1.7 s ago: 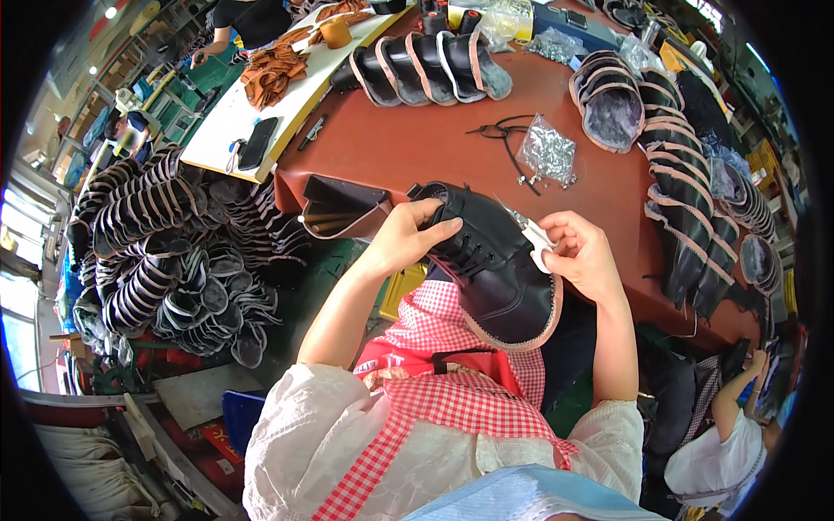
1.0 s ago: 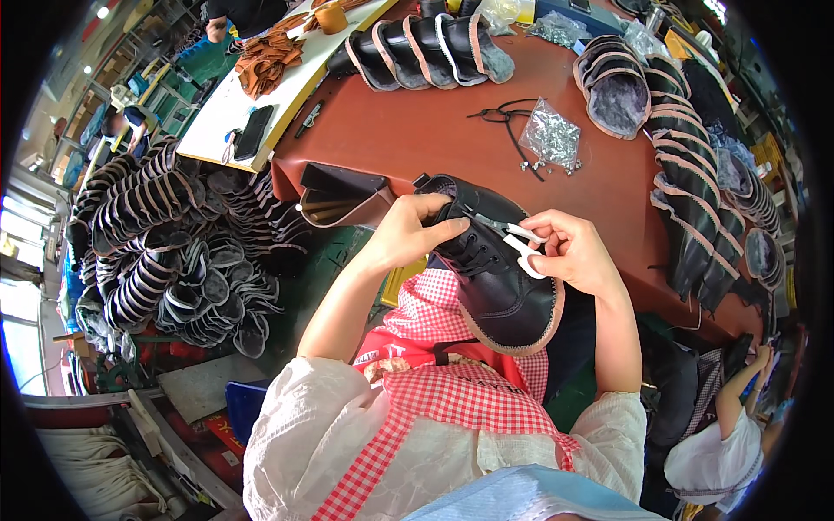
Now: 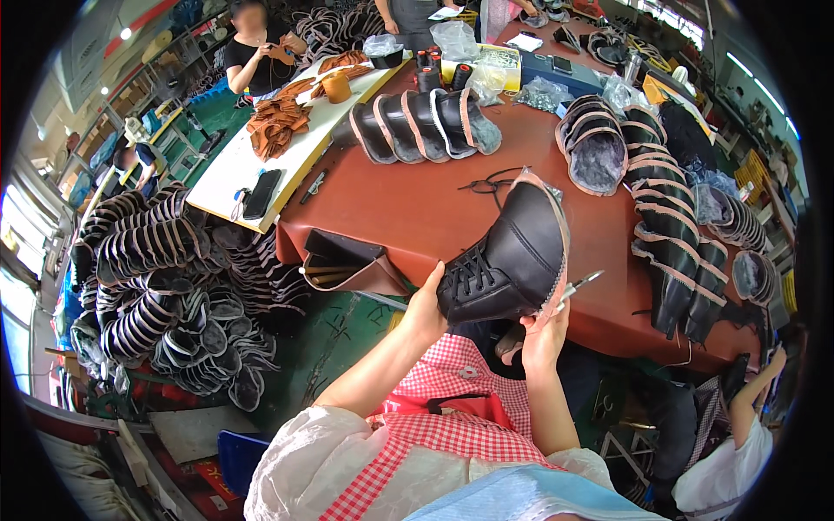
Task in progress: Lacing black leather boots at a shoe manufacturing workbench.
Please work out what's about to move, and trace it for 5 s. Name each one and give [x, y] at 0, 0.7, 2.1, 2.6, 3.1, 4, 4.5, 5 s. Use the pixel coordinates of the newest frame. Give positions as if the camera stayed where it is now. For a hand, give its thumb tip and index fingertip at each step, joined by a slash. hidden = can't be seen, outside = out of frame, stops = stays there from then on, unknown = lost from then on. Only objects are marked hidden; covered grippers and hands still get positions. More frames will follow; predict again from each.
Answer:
black leather boot upper: [508, 260] [524, 257] [454, 198] [432, 203] [427, 220] [464, 293] [461, 323] [463, 328]
white-handled scissors: [568, 292] [583, 284] [473, 308] [496, 246] [484, 248] stops
small metal lace tip: hidden hidden hidden hidden [539, 238] [494, 231] [452, 285] [454, 299]
left hand: [440, 265]/[466, 266] [474, 299]/[479, 275] [462, 273]/[454, 243] [425, 266]/[415, 239] [390, 270]/[390, 252] [424, 283]/[433, 280] [449, 304]/[430, 306] [450, 311]/[429, 314]
right hand: [555, 298]/[554, 282] [581, 286]/[575, 274] [470, 338]/[474, 322] [497, 266]/[504, 254] [539, 242]/[542, 238] [507, 246]/[500, 237] [460, 288]/[461, 279] [461, 301]/[461, 292]

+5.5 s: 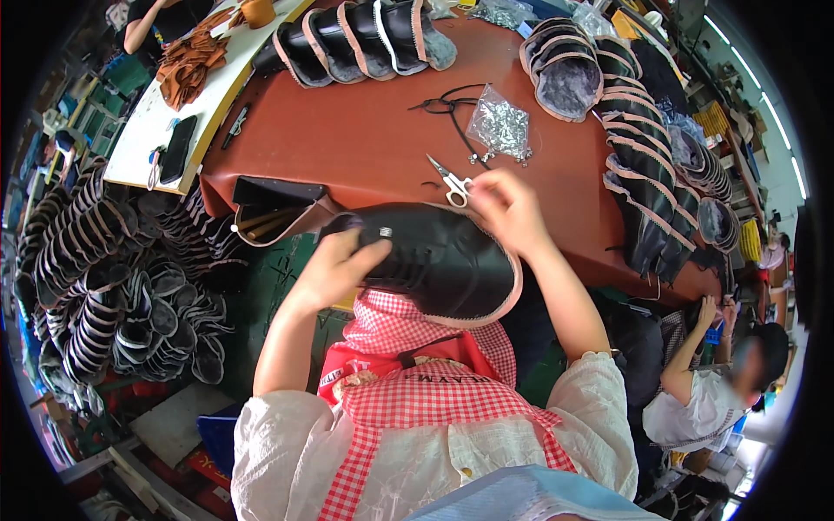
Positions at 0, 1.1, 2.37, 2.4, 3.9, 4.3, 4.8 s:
black leather boot upper: [433, 260] [393, 102] [382, 116] [382, 116] [440, 29] [446, 31] [446, 31]
loose black shoelace: [448, 107] [448, 107] [448, 107] [448, 107] [448, 107] [435, 101] [418, 109]
small metal lace tip: [386, 233] [320, 186] [335, 227] [335, 227] hidden hidden hidden
small metal lace tip: hidden [440, 218] [421, 225] [421, 225] hidden hidden hidden
left hand: [381, 243]/[385, 242] [387, 208]/[368, 172] [413, 233]/[379, 198] [413, 233]/[379, 199] [433, 121]/[429, 98] [411, 93]/[409, 97] [378, 76]/[396, 74]
right hand: [479, 195]/[481, 185] [451, 220]/[443, 207] [422, 237]/[420, 227] [421, 236]/[419, 227] [438, 47]/[442, 50] [449, 110]/[457, 96] [423, 101]/[417, 90]

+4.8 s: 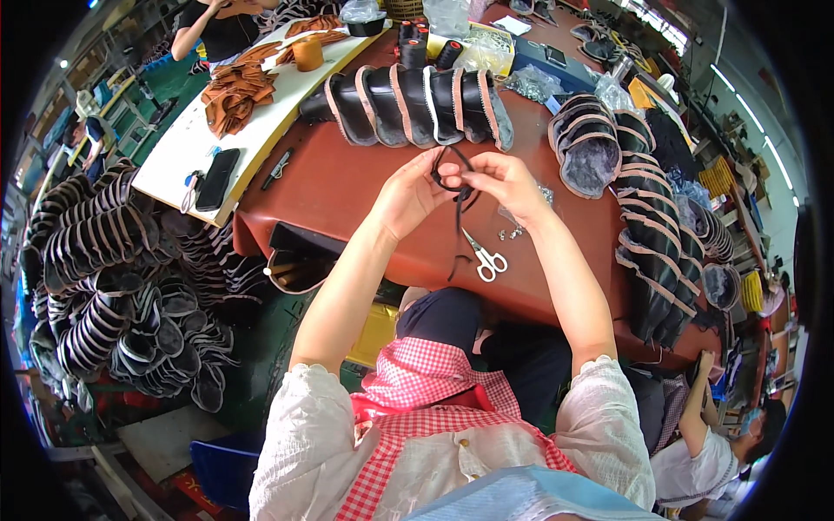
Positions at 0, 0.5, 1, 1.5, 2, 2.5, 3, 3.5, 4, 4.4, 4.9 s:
loose black shoelace: [460, 190] [412, 251] hidden hidden hidden hidden hidden hidden hidden hidden hidden
left hand: [427, 154]/[443, 154] [412, 243]/[423, 240] [349, 323]/[344, 327] [506, 360]/[506, 352] [542, 381]/[559, 380] [549, 411]/[577, 414] [550, 418]/[574, 420] [551, 413]/[572, 417] [544, 410]/[571, 411] [543, 408]/[571, 406] [547, 404]/[572, 404]
right hand: [464, 183]/[458, 170] [462, 267]/[455, 256] [441, 335]/[433, 328] [528, 370]/[520, 361] [571, 394]/[564, 385] [579, 417]/[576, 411] [576, 416]/[576, 410] [574, 412]/[573, 407] [571, 407]/[569, 401] stops

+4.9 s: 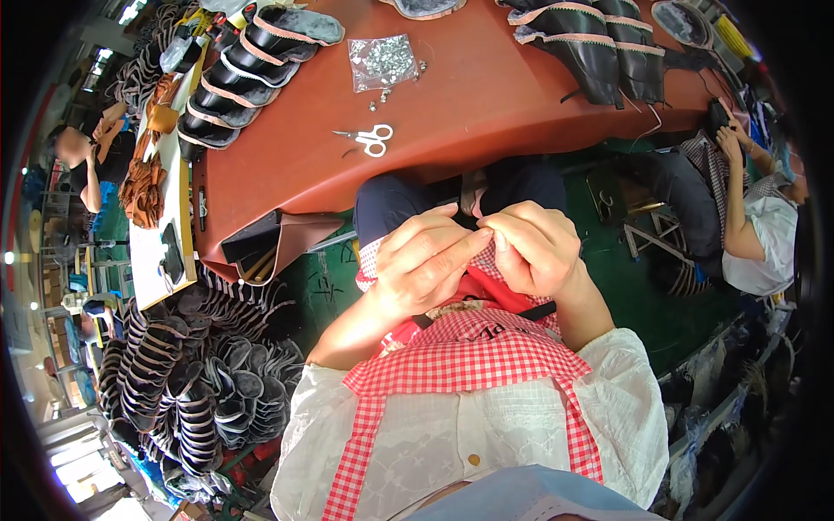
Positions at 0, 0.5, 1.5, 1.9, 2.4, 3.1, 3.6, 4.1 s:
right hand: [497, 233]/[489, 222] [496, 232]/[489, 224] [494, 240]/[486, 238] [489, 240]/[482, 234] [488, 235]/[481, 228] [492, 240]/[484, 240] stops

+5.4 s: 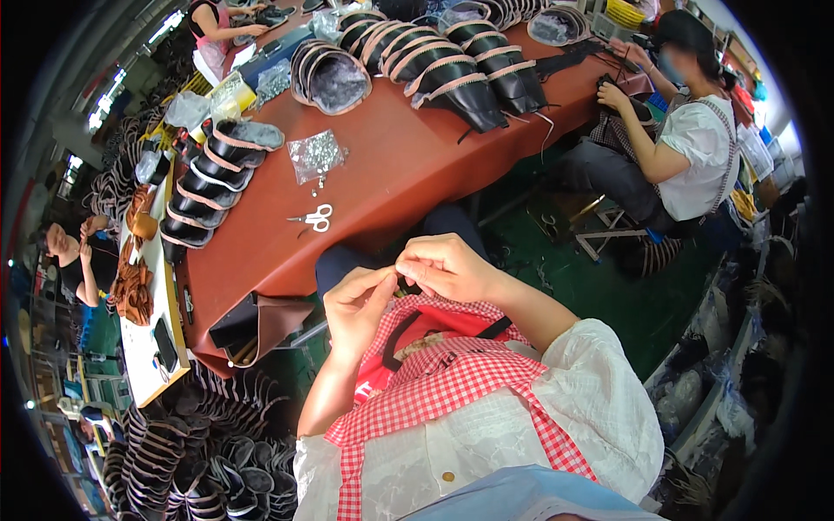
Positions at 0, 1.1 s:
left hand: [392, 281]/[394, 268] [368, 150]/[365, 152]
right hand: [404, 269]/[406, 275] [422, 139]/[418, 146]

